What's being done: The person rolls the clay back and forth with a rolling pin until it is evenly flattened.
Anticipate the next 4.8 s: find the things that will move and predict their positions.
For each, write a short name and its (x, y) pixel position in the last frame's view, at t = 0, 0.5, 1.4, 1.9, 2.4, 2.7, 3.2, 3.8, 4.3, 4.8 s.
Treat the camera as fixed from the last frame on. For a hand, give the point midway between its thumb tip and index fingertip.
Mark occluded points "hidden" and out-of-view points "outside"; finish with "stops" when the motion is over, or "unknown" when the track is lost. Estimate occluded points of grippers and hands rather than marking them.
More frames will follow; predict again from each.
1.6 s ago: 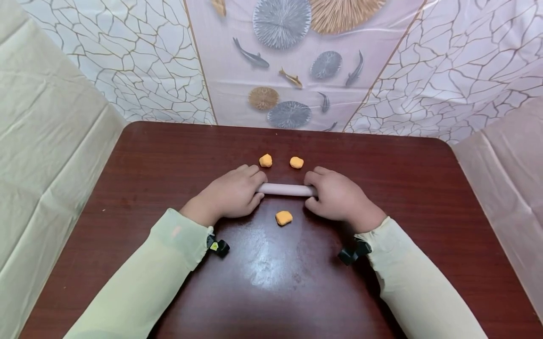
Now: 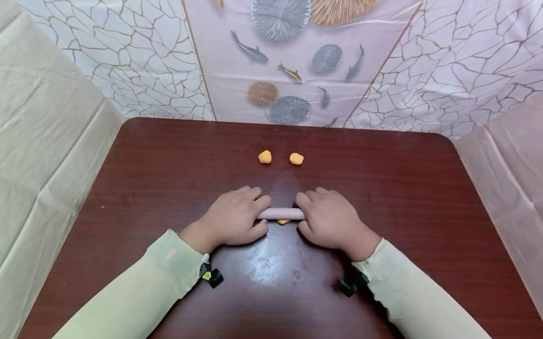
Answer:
pale pink rolling pin: (282, 214) (283, 213) (283, 212) (283, 209) (282, 207) (282, 205) (282, 203) stops
left hand: (272, 215) (286, 195) unknown
right hand: (313, 214) (297, 201) (294, 197) (295, 187) unknown

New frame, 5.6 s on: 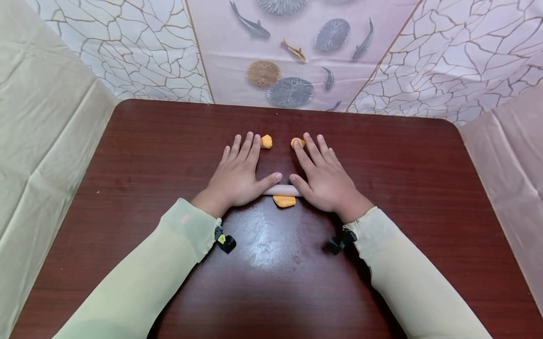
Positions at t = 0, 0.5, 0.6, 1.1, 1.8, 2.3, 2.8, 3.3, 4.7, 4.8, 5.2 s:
pale pink rolling pin: (283, 189) (283, 191) (283, 191) (283, 194) (283, 196) (282, 199) (282, 202) (282, 205) (282, 216) stops

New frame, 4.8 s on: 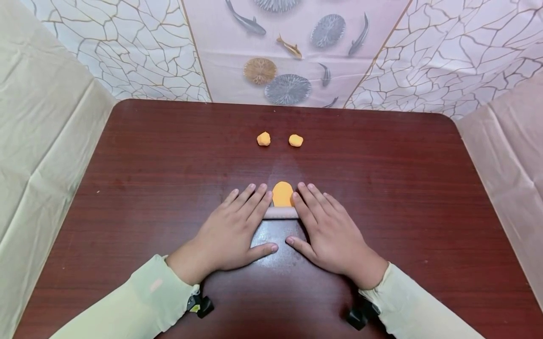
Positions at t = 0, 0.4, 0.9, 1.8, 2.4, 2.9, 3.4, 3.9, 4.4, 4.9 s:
pale pink rolling pin: (281, 213) (281, 215) (281, 213) (281, 210) (281, 207) (281, 205) (280, 202) (281, 198) (280, 193) (280, 188)

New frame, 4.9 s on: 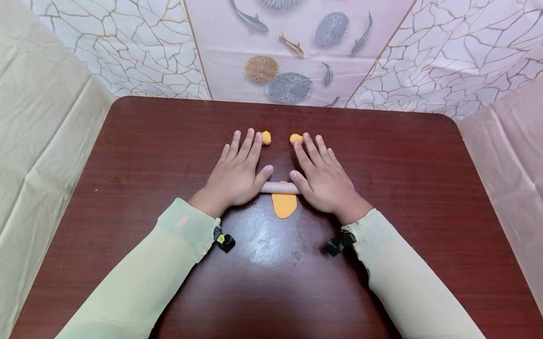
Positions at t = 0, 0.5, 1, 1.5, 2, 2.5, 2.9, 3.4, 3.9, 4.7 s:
pale pink rolling pin: (281, 187) (280, 183) (280, 178) (280, 179) (281, 184) (280, 190) (283, 195) (283, 203) (283, 210) (283, 217)

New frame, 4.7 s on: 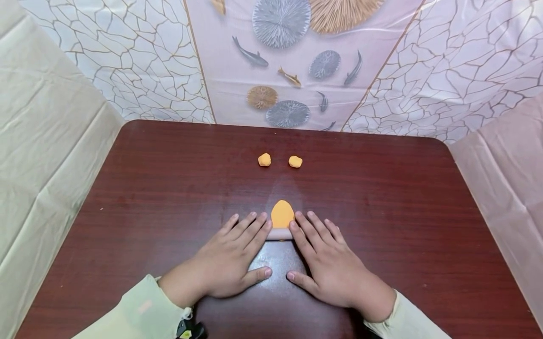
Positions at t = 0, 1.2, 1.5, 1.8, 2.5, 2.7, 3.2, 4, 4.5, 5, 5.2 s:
pale pink rolling pin: (281, 234) (283, 238) (283, 236) (282, 233) (282, 227) (282, 227) (282, 224) (282, 221) (283, 217) (283, 211) (283, 208)

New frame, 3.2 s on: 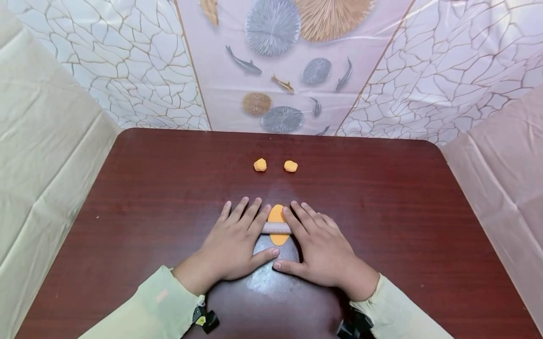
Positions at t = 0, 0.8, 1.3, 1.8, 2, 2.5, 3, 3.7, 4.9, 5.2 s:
pale pink rolling pin: (278, 228) (278, 224) (278, 220) (279, 215) (279, 211) (278, 205) (279, 199) stops

